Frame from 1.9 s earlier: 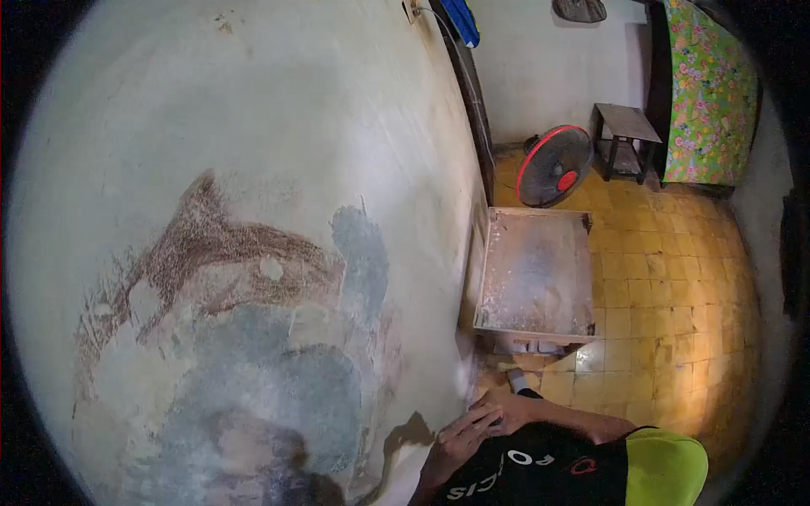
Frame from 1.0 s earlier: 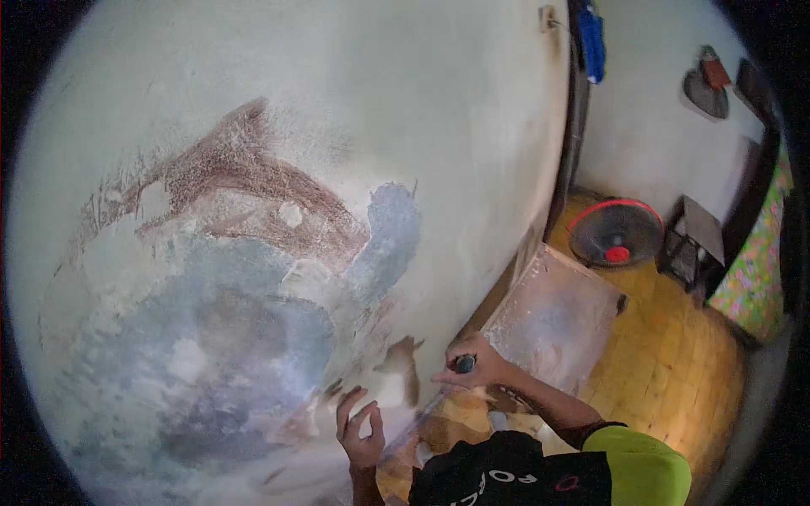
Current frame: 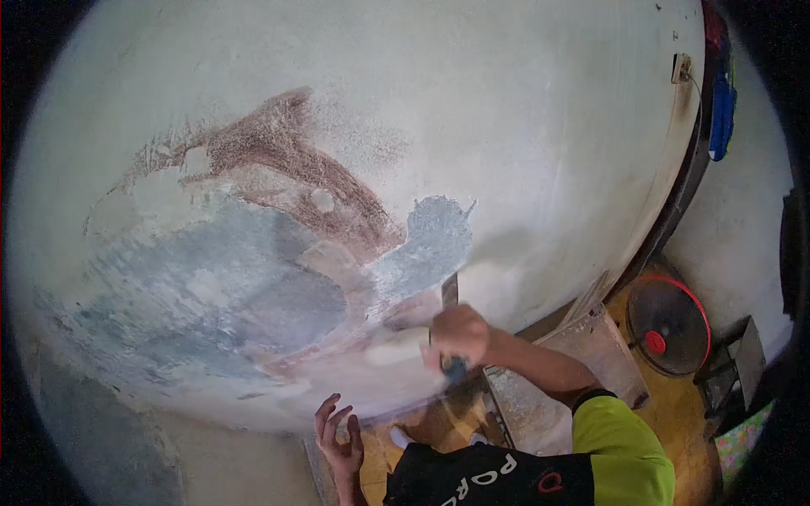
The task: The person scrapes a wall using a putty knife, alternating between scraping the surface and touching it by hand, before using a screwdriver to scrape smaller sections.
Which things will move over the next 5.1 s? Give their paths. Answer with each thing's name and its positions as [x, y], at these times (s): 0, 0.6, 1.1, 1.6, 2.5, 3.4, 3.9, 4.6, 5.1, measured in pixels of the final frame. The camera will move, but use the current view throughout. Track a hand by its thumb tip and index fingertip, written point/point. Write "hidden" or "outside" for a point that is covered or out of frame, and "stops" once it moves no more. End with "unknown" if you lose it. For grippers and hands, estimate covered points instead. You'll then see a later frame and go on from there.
putty knife with dark blue handle: [452, 323] [442, 341] [449, 336] [453, 337] [446, 317] [439, 326] [458, 325] [474, 304] [463, 300]
left hand: [350, 418]/[350, 408] [355, 419]/[355, 410] [351, 422]/[352, 413] [354, 417]/[355, 408] [356, 420]/[359, 414] [362, 425]/[363, 419] [365, 425]/[365, 421] [360, 425]/[364, 419] [368, 424]/[373, 418]
right hand: [429, 367]/[441, 363] [419, 383]/[430, 381] [427, 375]/[446, 375] [431, 387]/[445, 384] [429, 373]/[426, 368] [413, 388]/[418, 382] [427, 378]/[449, 376] [445, 331]/[468, 340] [444, 324]/[457, 324]

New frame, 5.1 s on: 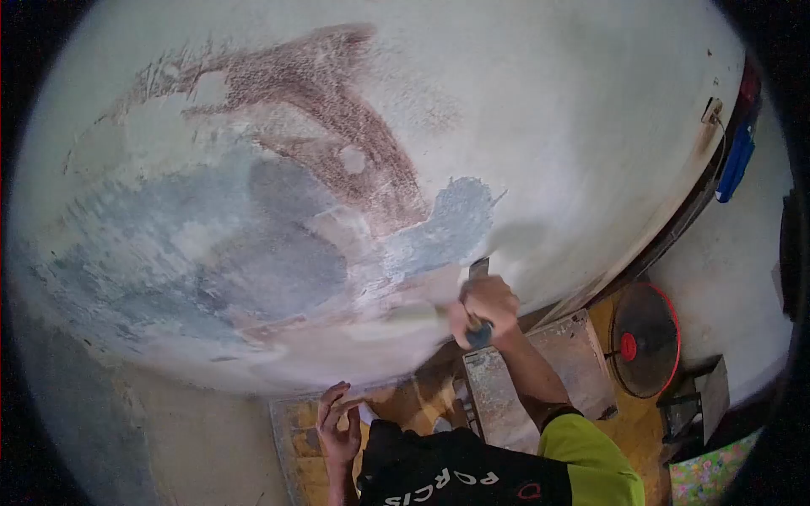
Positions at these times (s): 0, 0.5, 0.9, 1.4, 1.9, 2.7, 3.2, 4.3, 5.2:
putty knife with dark blue handle: [478, 291] [468, 295] [489, 307] [451, 308] [460, 294] [477, 300] [460, 306] [465, 317] [465, 284]
left hand: [353, 406]/[360, 401] [361, 414]/[366, 407] [347, 392]/[353, 388] [346, 392]/[350, 390] [358, 391]/[363, 388] [369, 386]/[372, 383] [362, 381]/[365, 377] [363, 378]/[369, 378] [364, 385]/[369, 382]
right hand: [454, 314]/[470, 315] [445, 314]/[463, 333] [452, 319]/[461, 325] [431, 342]/[451, 360] [430, 357]/[435, 351] [447, 356]/[448, 343] [429, 371]/[442, 362] [437, 369]/[445, 359] [445, 348]/[451, 338]

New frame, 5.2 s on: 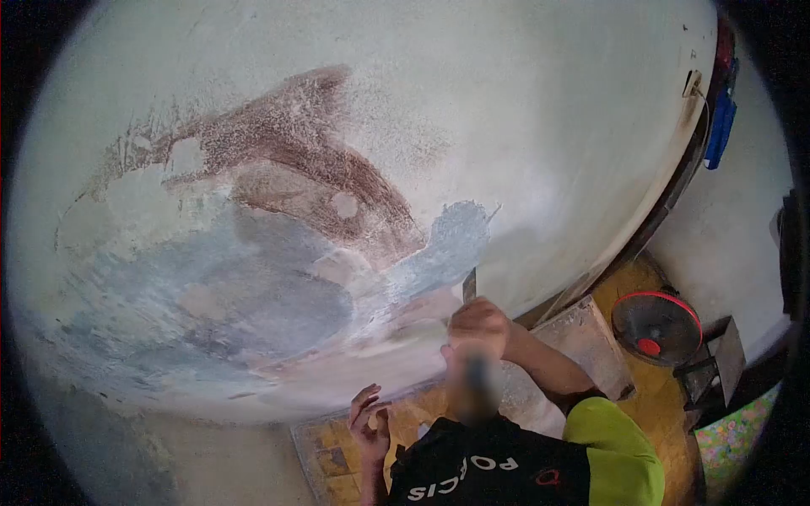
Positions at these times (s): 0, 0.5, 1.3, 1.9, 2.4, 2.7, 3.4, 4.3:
putty knife with dark blue handle: [471, 304] [473, 305] [478, 307] [482, 323] [484, 316] [487, 327] [491, 307] [499, 322]
right hand: [459, 367]/[464, 357] [451, 362]/[473, 354] [455, 368]/[478, 351] [455, 379]/[469, 372] [460, 376]/[481, 366] [466, 375]/[492, 371] [472, 349]/[498, 352] [480, 371]/[505, 364]

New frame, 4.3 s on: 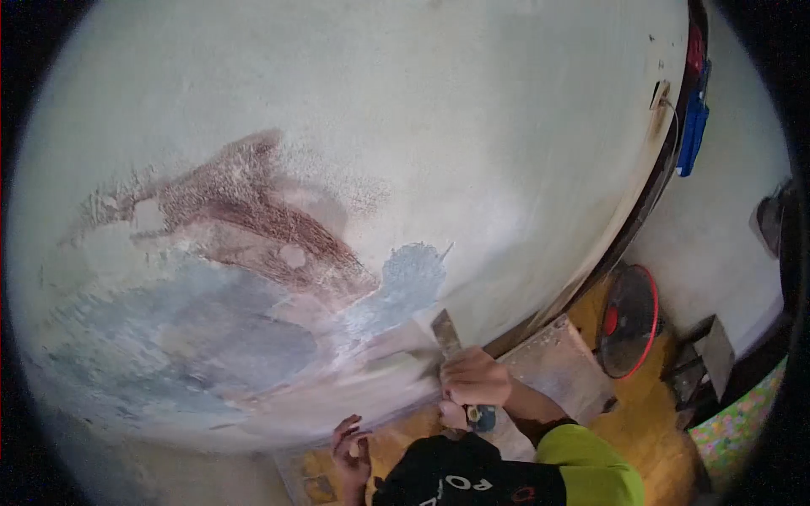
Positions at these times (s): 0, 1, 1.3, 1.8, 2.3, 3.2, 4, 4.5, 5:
putty knife with dark blue handle: [456, 357] [455, 352] [453, 354] [461, 340] [458, 333] [456, 350] [456, 339] stops
left hand: [365, 435]/[371, 434] [362, 429]/[369, 427] [364, 428]/[370, 423] [356, 431]/[364, 428] [361, 430]/[369, 428] [363, 439]/[370, 433] [374, 370]/[367, 352] [390, 347]/[360, 318] [389, 346]/[359, 318]
right hand: [439, 404]/[464, 397] [427, 378]/[436, 370] [442, 372]/[451, 370] [437, 356]/[463, 362] [431, 364]/[463, 364] [442, 387]/[473, 389] [440, 366]/[466, 371] [437, 376]/[463, 377] [441, 377]/[474, 381]

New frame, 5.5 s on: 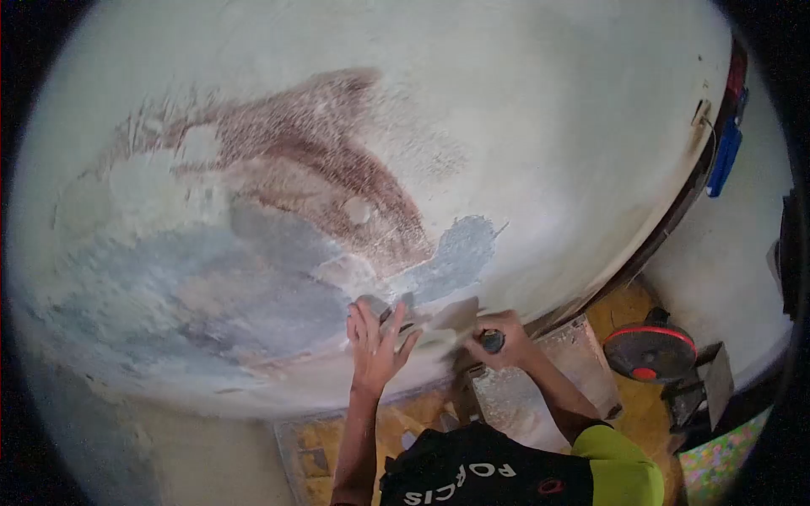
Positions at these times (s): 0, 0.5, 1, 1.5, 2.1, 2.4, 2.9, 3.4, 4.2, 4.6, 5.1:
putty knife with dark blue handle: [490, 339] [531, 304] [537, 295] [533, 302] [521, 324] [526, 335] [531, 363] [472, 404] [472, 336] [469, 321] [465, 321]
left hand: [412, 335]/[397, 304] [404, 399]/[402, 382] [399, 405]/[397, 389] [394, 411]/[394, 396] [399, 413]/[396, 397] [402, 413]/[396, 394] [398, 407]/[395, 399] [336, 402]/[333, 398] [313, 371]/[315, 373] [308, 360]/[312, 362] [307, 363]/[312, 365]
right hand: [467, 342]/[481, 343] [537, 317]/[533, 329] [603, 297]/[588, 315] [580, 298]/[575, 307] [502, 312]/[515, 333] [507, 327]/[515, 333] [518, 367]/[530, 362] [488, 400]/[471, 405] [449, 360]/[481, 328] [451, 328]/[485, 302] [463, 320]/[482, 298]

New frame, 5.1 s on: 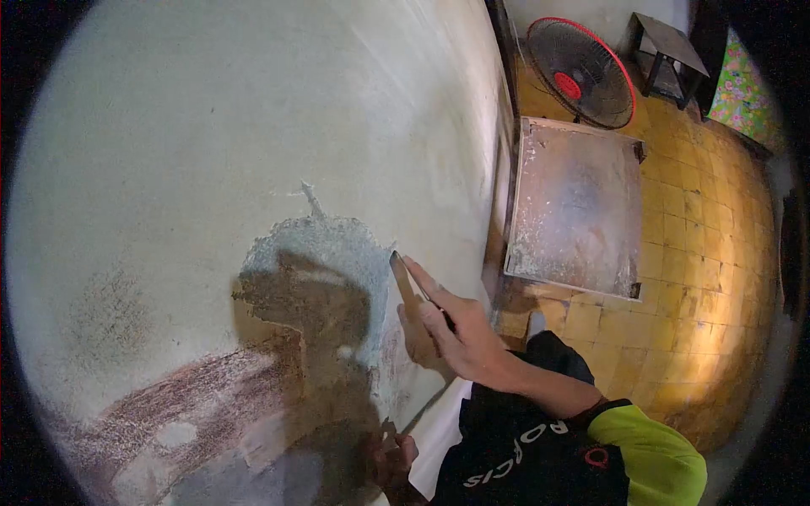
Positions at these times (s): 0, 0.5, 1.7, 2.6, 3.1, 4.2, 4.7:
putty knife with dark blue handle: [428, 301] [436, 291] [451, 308] [549, 333] [525, 288] [466, 239] [528, 333]
left hand: [395, 439]/[398, 439] [396, 438]/[399, 438] [392, 449]/[397, 449] [393, 436]/[398, 443] [398, 429]/[401, 434] [410, 422]/[406, 422] [411, 441]/[411, 446]
right hand: [424, 305]/[414, 258] [430, 293]/[415, 248] [446, 306]/[424, 263] [541, 350]/[531, 331] [487, 309]/[506, 308] [476, 211]/[466, 236] [491, 349]/[524, 346]

